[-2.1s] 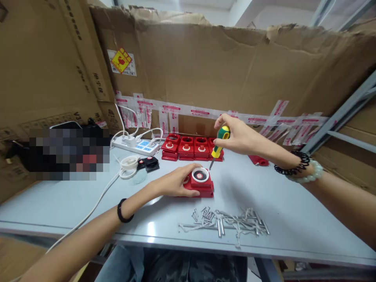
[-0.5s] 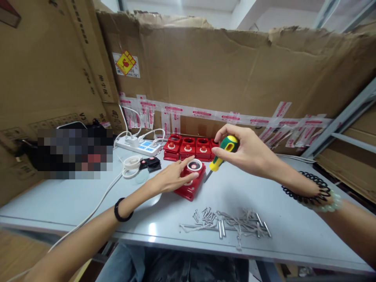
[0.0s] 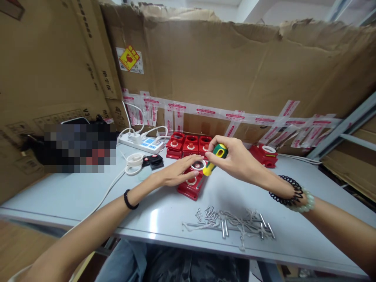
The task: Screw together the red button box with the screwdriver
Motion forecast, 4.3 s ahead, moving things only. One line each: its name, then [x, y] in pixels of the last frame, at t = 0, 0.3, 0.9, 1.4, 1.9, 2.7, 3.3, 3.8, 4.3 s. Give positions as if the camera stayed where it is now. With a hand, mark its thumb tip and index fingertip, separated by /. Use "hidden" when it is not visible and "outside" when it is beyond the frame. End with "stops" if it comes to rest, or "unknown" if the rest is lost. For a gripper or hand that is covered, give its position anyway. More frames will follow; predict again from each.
green and yellow screwdriver: [214, 160] [213, 162] [201, 169] [201, 168] [202, 166] stops
left hand: [198, 174]/[205, 157] [199, 174]/[205, 159] [198, 174]/[201, 171] [198, 175]/[203, 167] [197, 174]/[202, 169] [198, 174]/[203, 165] stops
right hand: [210, 154]/[211, 155] [209, 155]/[212, 156] [197, 166]/[195, 159] [199, 169]/[200, 162] [198, 158]/[203, 158] [201, 163]/[199, 158] [200, 156]/[201, 156] [201, 157]/[200, 157] [203, 162]/[199, 153]

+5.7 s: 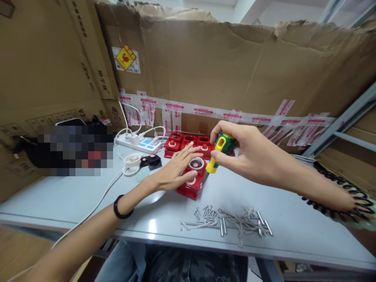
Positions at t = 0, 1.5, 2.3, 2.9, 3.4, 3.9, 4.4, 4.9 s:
green and yellow screwdriver: [217, 155] [212, 161] [208, 167] [204, 168] [209, 163] stops
white plastic ring: [196, 164] [187, 167] stops
black square insert: [196, 164] [186, 168] stops
left hand: [198, 174]/[204, 157] [196, 171]/[195, 159] [196, 177]/[192, 171] [195, 176]/[192, 172] [196, 177]/[193, 171] stops
right hand: [216, 152]/[215, 147] [209, 157]/[210, 152] [205, 164]/[208, 164] [206, 171]/[204, 167] [206, 156]/[207, 155] [208, 160]/[207, 157] [204, 158]/[207, 159] [206, 154]/[201, 151]

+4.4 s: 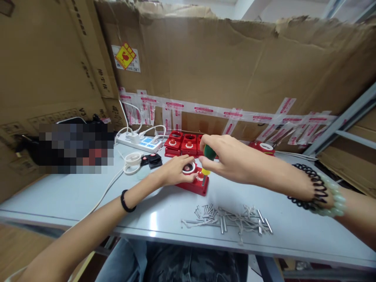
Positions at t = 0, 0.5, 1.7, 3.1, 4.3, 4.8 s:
green and yellow screwdriver: [207, 162] [210, 162] [209, 160] [229, 199] [237, 218] [250, 188]
red button box cover: [194, 175] [195, 174] [195, 174] [194, 174] [195, 173] [194, 165]
white plastic ring: [188, 167] [188, 167] [188, 166] [188, 167] [188, 166] [186, 159]
left hand: [195, 175]/[193, 170] [196, 175]/[195, 168] [195, 176]/[192, 169] [195, 175]/[192, 169] [197, 173]/[191, 168] [196, 172]/[196, 155]
right hand: [204, 156]/[208, 157] [206, 152]/[201, 149] [208, 159]/[203, 152] [201, 179]/[211, 184] [213, 199]/[215, 202] [224, 158]/[227, 163]

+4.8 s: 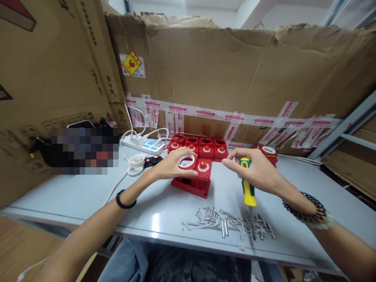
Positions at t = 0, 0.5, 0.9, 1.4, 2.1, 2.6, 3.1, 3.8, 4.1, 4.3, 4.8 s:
green and yellow screwdriver: [248, 190] [258, 185] [269, 189] [267, 191] [266, 193] [254, 196] [264, 213] [256, 203] [247, 186] [241, 176] [240, 171]
red button box cover: [195, 168] [221, 158] [234, 160] [232, 163] [230, 167] [225, 166] [244, 182] [233, 183] [233, 182] [225, 169] [223, 166]
white plastic ring: [187, 161] [214, 150] [228, 152] [226, 156] [223, 159] [214, 162] [233, 171] [222, 170] [220, 171] [217, 163] [213, 160]
black square insert: [188, 170] [188, 171] [188, 172] [154, 158] stops
left hand: [197, 174]/[197, 158] [198, 163]/[199, 136] [192, 172]/[197, 167] [157, 154]/[160, 153] [151, 180]/[154, 171] [218, 172]/[221, 149] [226, 179]/[245, 162] [223, 191]/[227, 157] [221, 187]/[221, 157] [215, 165]/[217, 163] [211, 167]/[214, 154]
right hand: [224, 161]/[227, 166] [234, 153]/[241, 168] [246, 155]/[253, 168] [245, 157]/[252, 172] [242, 160]/[248, 174] [236, 163]/[239, 176] [243, 158]/[229, 179] [235, 169]/[228, 187] unknown

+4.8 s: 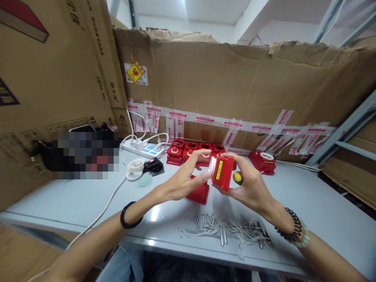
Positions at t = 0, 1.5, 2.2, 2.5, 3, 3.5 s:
green and yellow screwdriver: [238, 178] [242, 183] [238, 185] [241, 187] [248, 190] [219, 171]
red button box cover: [222, 172] [225, 179] [221, 180] [228, 174] [223, 178] [194, 181]
white plastic ring: [211, 167] [200, 162] [140, 162] [144, 161] stops
left hand: [210, 173]/[213, 161] [200, 162]/[202, 160] [148, 162]/[144, 156] [191, 181]/[197, 150] [206, 189]/[222, 153] [187, 188]/[192, 168]
right hand: [219, 182]/[222, 158] [221, 189]/[225, 162] [219, 193]/[221, 164] [218, 196]/[220, 166] [219, 163]/[216, 177] [205, 181]/[202, 164]

